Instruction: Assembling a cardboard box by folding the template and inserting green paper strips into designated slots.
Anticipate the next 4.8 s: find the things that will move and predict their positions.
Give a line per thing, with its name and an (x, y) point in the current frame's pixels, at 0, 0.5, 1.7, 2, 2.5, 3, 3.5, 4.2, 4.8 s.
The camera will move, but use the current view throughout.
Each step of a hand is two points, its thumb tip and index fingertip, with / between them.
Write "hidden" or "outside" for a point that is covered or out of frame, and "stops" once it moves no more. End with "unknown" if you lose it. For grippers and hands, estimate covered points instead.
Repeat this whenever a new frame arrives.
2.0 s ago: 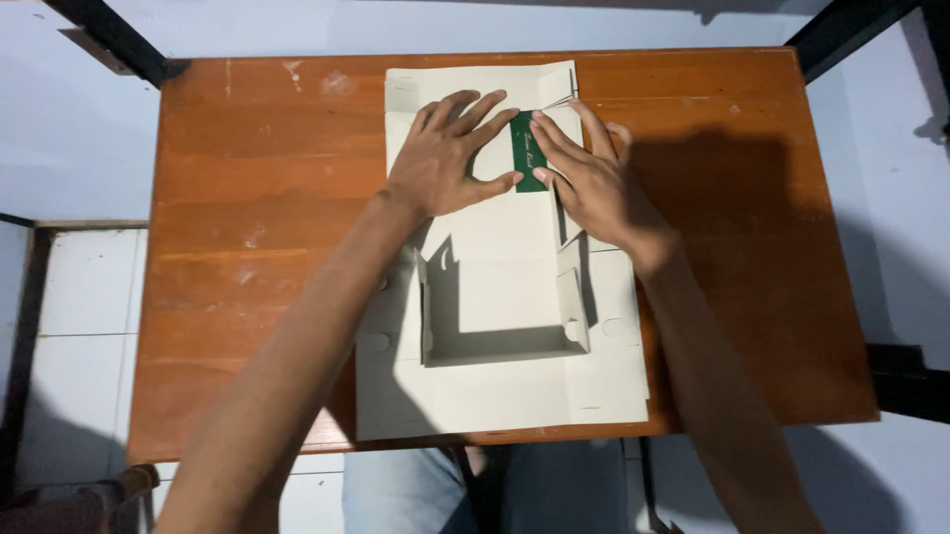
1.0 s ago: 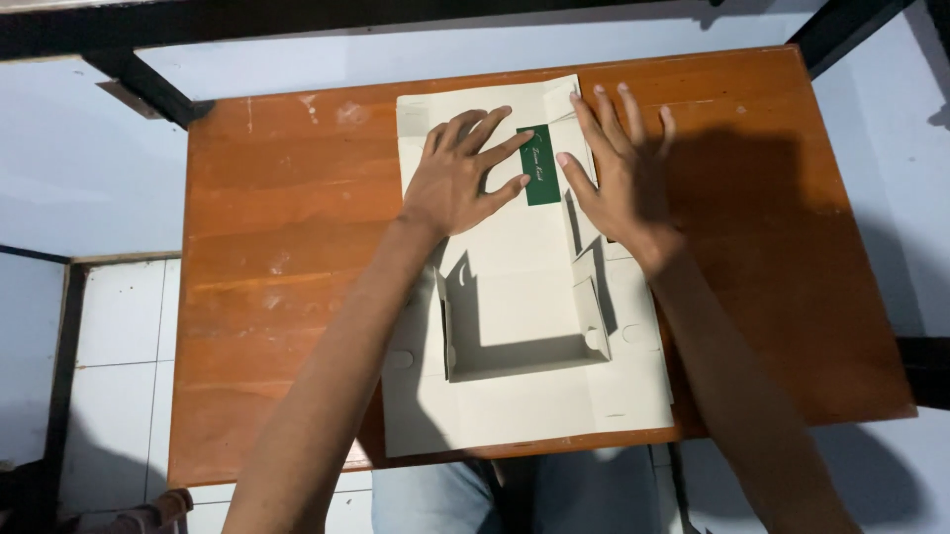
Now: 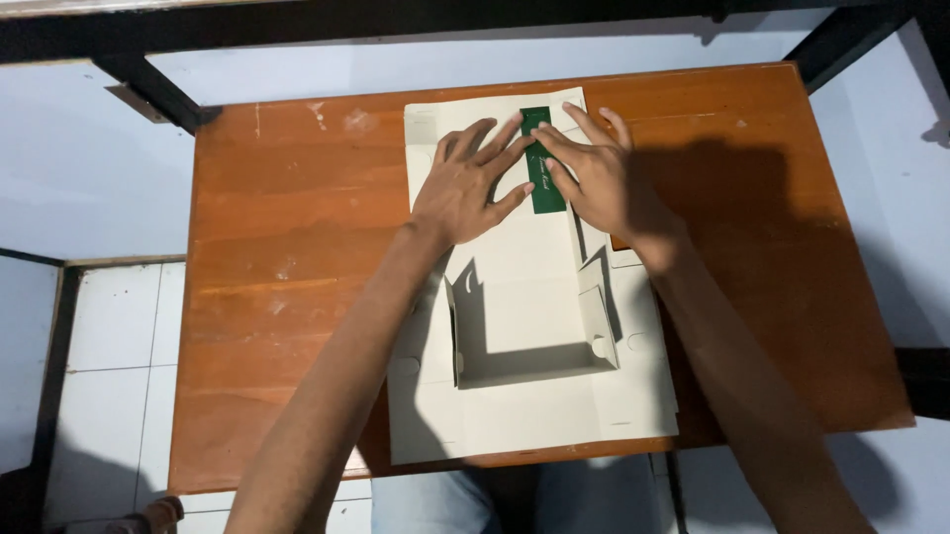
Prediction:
cream and green folding cardboard box: (520, 255) (520, 256) (534, 235) (509, 250) (511, 242) (513, 242) (515, 244) (521, 243) (522, 236)
left hand: (533, 186)/(535, 142) (532, 189)/(531, 140) (531, 188)/(528, 143) (472, 138)/(484, 104) (414, 243)/(395, 201) (414, 240)/(397, 202) (414, 242)/(397, 203) (412, 246)/(403, 193) (405, 247)/(441, 231)
right hand: (551, 162)/(535, 137) (543, 155)/(539, 114) (601, 212)/(563, 193) (551, 209)/(523, 177) (410, 236)/(425, 206) (402, 227)/(428, 195) (422, 221)/(412, 192) (468, 222)/(463, 200) (488, 212)/(450, 200)

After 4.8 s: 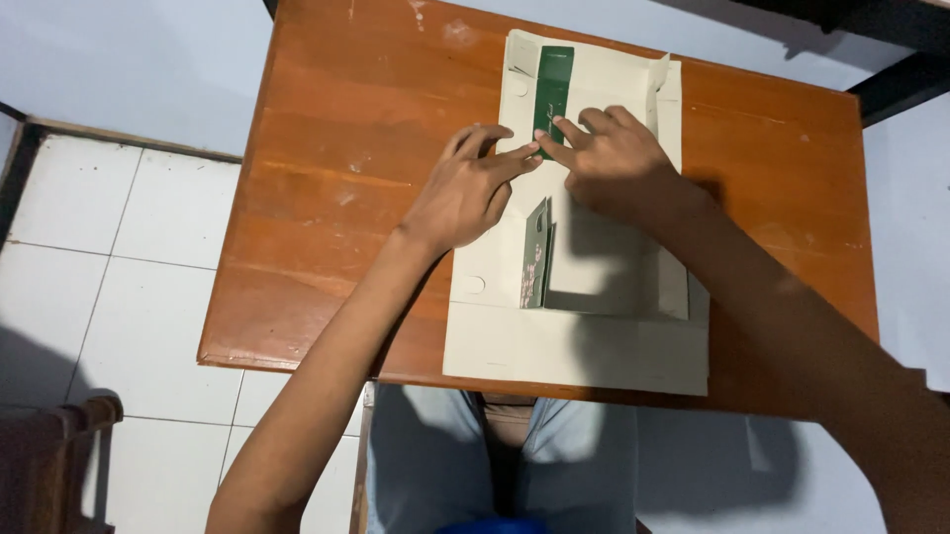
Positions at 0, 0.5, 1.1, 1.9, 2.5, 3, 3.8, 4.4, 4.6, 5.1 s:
cream and green folding cardboard box: (603, 193) (604, 191) (602, 189) (605, 192) (606, 185) (604, 188) (608, 193) (617, 193) (615, 194) (623, 201)
left hand: (500, 173)/(536, 167) (499, 174)/(533, 161) (499, 172)/(532, 160) (504, 172)/(536, 160) (520, 157)/(522, 156) (525, 200)/(515, 163) (550, 154)/(545, 131) (560, 204)/(570, 197) (557, 206)/(565, 200) (587, 253)/(541, 176)
right hand: (578, 161)/(544, 141) (566, 121)/(567, 119) (559, 129)/(541, 90) (556, 103)/(537, 64) (697, 148)/(687, 156) (701, 174)/(673, 186) (655, 197)/(663, 193) (657, 198)/(664, 195) (653, 200)/(663, 192) (701, 146)/(674, 194)

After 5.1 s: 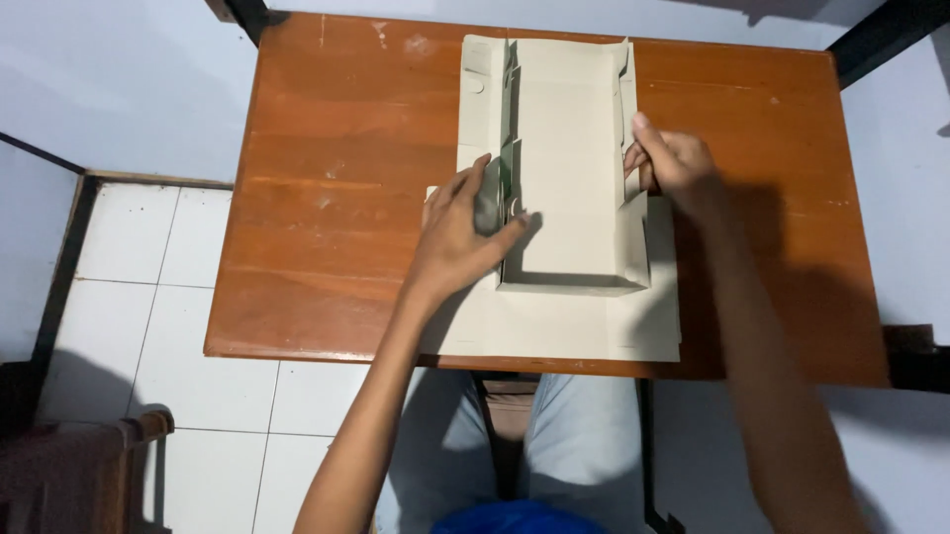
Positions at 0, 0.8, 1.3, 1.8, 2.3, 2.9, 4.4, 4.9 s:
cream and green folding cardboard box: (568, 175) (572, 183) (582, 190) (580, 196) (584, 213) (591, 203) (579, 215) (584, 217)
left hand: (527, 224)/(486, 159) (498, 210)/(489, 151) (534, 223)/(518, 154) (499, 218)/(496, 149) (530, 197)/(522, 161) (662, 252)/(643, 234) (642, 255)/(636, 235) (636, 267)/(633, 237)
right hand: (640, 115)/(626, 165) (638, 163)/(644, 182) (646, 153)/(644, 171) (651, 170)/(658, 186) (641, 219)/(662, 207) (641, 209)/(647, 204) (660, 218)/(643, 235) (648, 267)/(659, 237)

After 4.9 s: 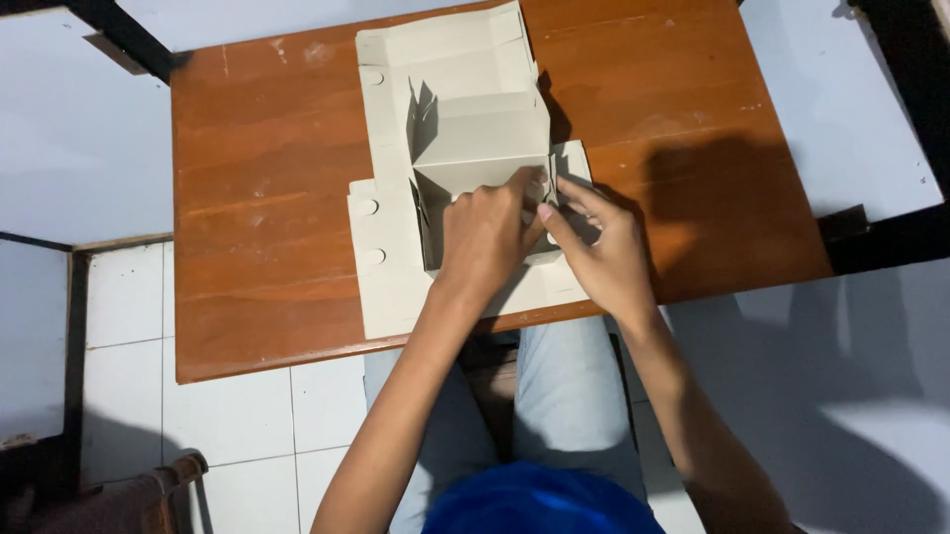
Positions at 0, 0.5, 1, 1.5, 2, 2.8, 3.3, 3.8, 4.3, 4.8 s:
cream and green folding cardboard box: (481, 175) (480, 212) (485, 243) (491, 245) (490, 248) (484, 250) (488, 253) (491, 257) (485, 247) (500, 227)
left hand: (540, 211)/(534, 184) (519, 214)/(530, 178) (468, 183)/(478, 182) (464, 180)/(482, 177) (490, 196)/(490, 177) (468, 188)/(478, 184) (498, 195)/(492, 186) (496, 190)/(494, 181) (480, 173)/(487, 185) (395, 238)/(392, 241)
right hand: (540, 207)/(553, 178) (552, 172)/(541, 161) (509, 195)/(505, 177) (512, 181)/(515, 176) (507, 180)/(516, 178) (509, 186)/(515, 186) (512, 191)/(514, 184) (513, 193)/(520, 193) (518, 189)/(557, 208) (551, 246)/(575, 203)

